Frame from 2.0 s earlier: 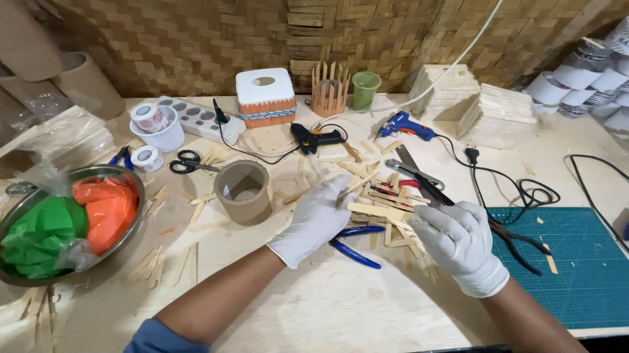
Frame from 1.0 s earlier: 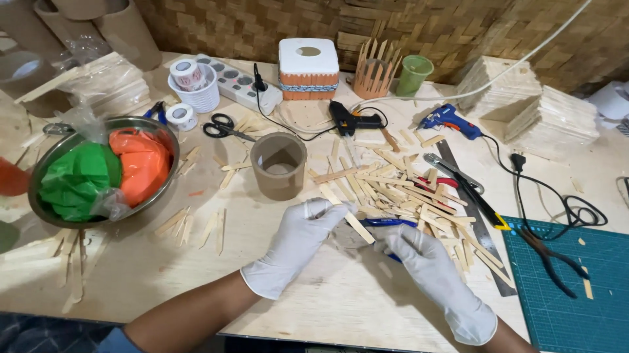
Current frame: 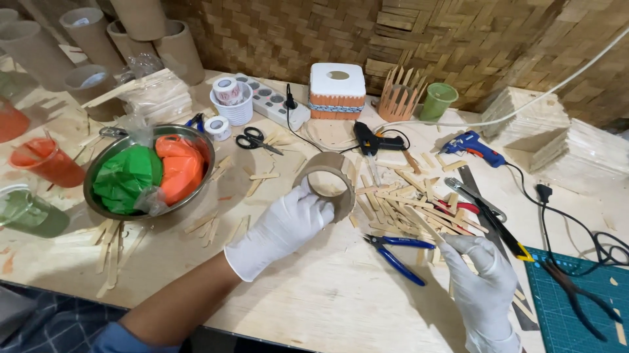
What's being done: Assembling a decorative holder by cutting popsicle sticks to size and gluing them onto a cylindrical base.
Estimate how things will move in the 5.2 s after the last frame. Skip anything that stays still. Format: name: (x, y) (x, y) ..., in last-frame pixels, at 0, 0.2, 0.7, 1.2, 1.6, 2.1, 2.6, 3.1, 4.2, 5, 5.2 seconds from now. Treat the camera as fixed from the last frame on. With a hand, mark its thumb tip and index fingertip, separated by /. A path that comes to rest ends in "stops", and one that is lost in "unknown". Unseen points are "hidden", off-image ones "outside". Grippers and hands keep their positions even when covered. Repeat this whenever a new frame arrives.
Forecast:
cardboard cylinder with glued sticks: (326, 184) (334, 193) (353, 222) (348, 225) (345, 221) (288, 180) (288, 186) stops
wooden popsicle stick: (425, 226) (418, 234) (367, 247) (359, 243) (355, 243) (378, 225) (391, 248) (396, 260) (408, 296) (380, 312) (375, 300)
left hand: (316, 197)/(322, 207) (326, 209)/(328, 216) (351, 250)/(351, 223) (347, 246)/(347, 225) (344, 239)/(342, 224) (306, 200)/(291, 199) (351, 236)/(351, 230) (361, 251)/(359, 256) (377, 272)/(382, 259) (357, 281)/(364, 278) (346, 268)/(351, 266)
right hand: (440, 247)/(447, 240) (437, 249)/(439, 244) (399, 260)/(398, 272) (390, 255)/(390, 254) (383, 259)/(382, 267) (411, 246)/(410, 240) (433, 256)/(429, 258) (436, 259)/(431, 256) (437, 325)/(433, 325) (392, 340)/outside (395, 329)/(399, 349)

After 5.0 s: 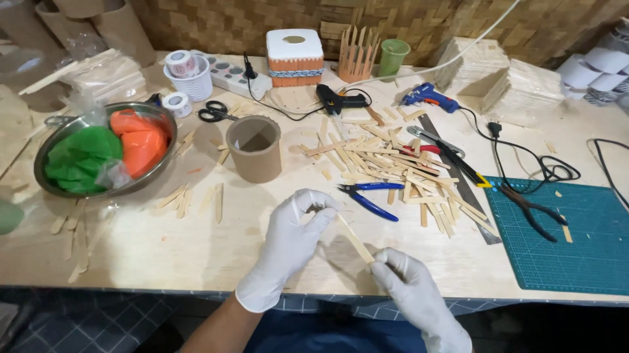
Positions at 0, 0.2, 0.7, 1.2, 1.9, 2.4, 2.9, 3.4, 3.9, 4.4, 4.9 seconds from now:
cardboard cylinder with glued sticks: (255, 148) (255, 148) (255, 148) (255, 148) (282, 146) (317, 161) (314, 168) stops
wooden popsicle stick: (355, 239) (348, 228) (347, 171) (340, 159) (342, 157) (326, 170) (323, 179) (323, 185) (324, 186) (319, 180) (320, 179)
left hand: (330, 213)/(335, 208) (317, 200)/(321, 197) (330, 199)/(332, 185) (324, 167)/(329, 162) (302, 156)/(290, 149) (319, 180)/(321, 159) (311, 180)/(315, 170) (306, 180)/(314, 171) (305, 175)/(319, 168) (301, 171)/(316, 162) (303, 171)/(320, 165)
right hand: (370, 265)/(378, 278) (371, 254)/(378, 272) (356, 202)/(359, 209) (348, 192)/(349, 199) (359, 183)/(363, 169) (358, 171)/(355, 165) (352, 176)/(351, 172) (354, 185)/(354, 179) stops

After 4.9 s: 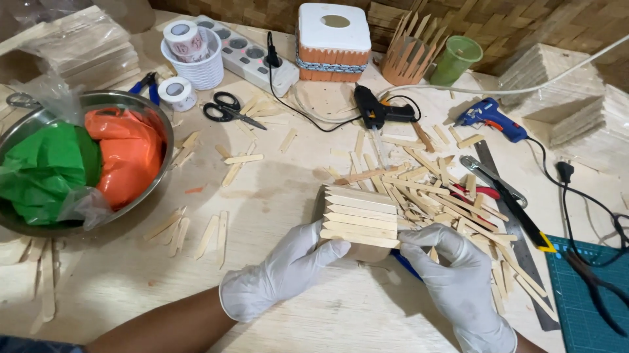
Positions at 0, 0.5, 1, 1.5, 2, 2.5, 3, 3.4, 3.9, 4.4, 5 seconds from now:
cardboard cylinder with glued sticks: (357, 222) (353, 221) (310, 183) (284, 177) (275, 178) (276, 180) (312, 205) (319, 203) (318, 207) stops
wooden popsicle stick: (363, 238) (361, 238) (326, 196) (310, 191) (302, 191) (302, 193) (332, 227) (336, 228) (335, 232) stops
blue-handled flush cutters: (407, 262) (407, 262) (405, 247) (404, 252) (406, 244) (390, 237) (392, 252) stops
left hand: (348, 242)/(366, 222) (342, 234)/(362, 216) (305, 200)/(312, 179) (282, 204)/(285, 167) (274, 206)/(279, 167) (273, 207)/(281, 170) (300, 236)/(317, 204) (309, 235)/(326, 209) (309, 240)/(326, 211) stops
right hand: (403, 245)/(404, 241) (402, 243)/(404, 242) (400, 255)/(429, 227) (397, 268)/(427, 255) (392, 250)/(421, 212) (374, 248)/(365, 227) (384, 260)/(380, 236) (383, 259)/(381, 250) (383, 261)/(381, 234) (383, 260)/(387, 256) (384, 254)/(391, 260)

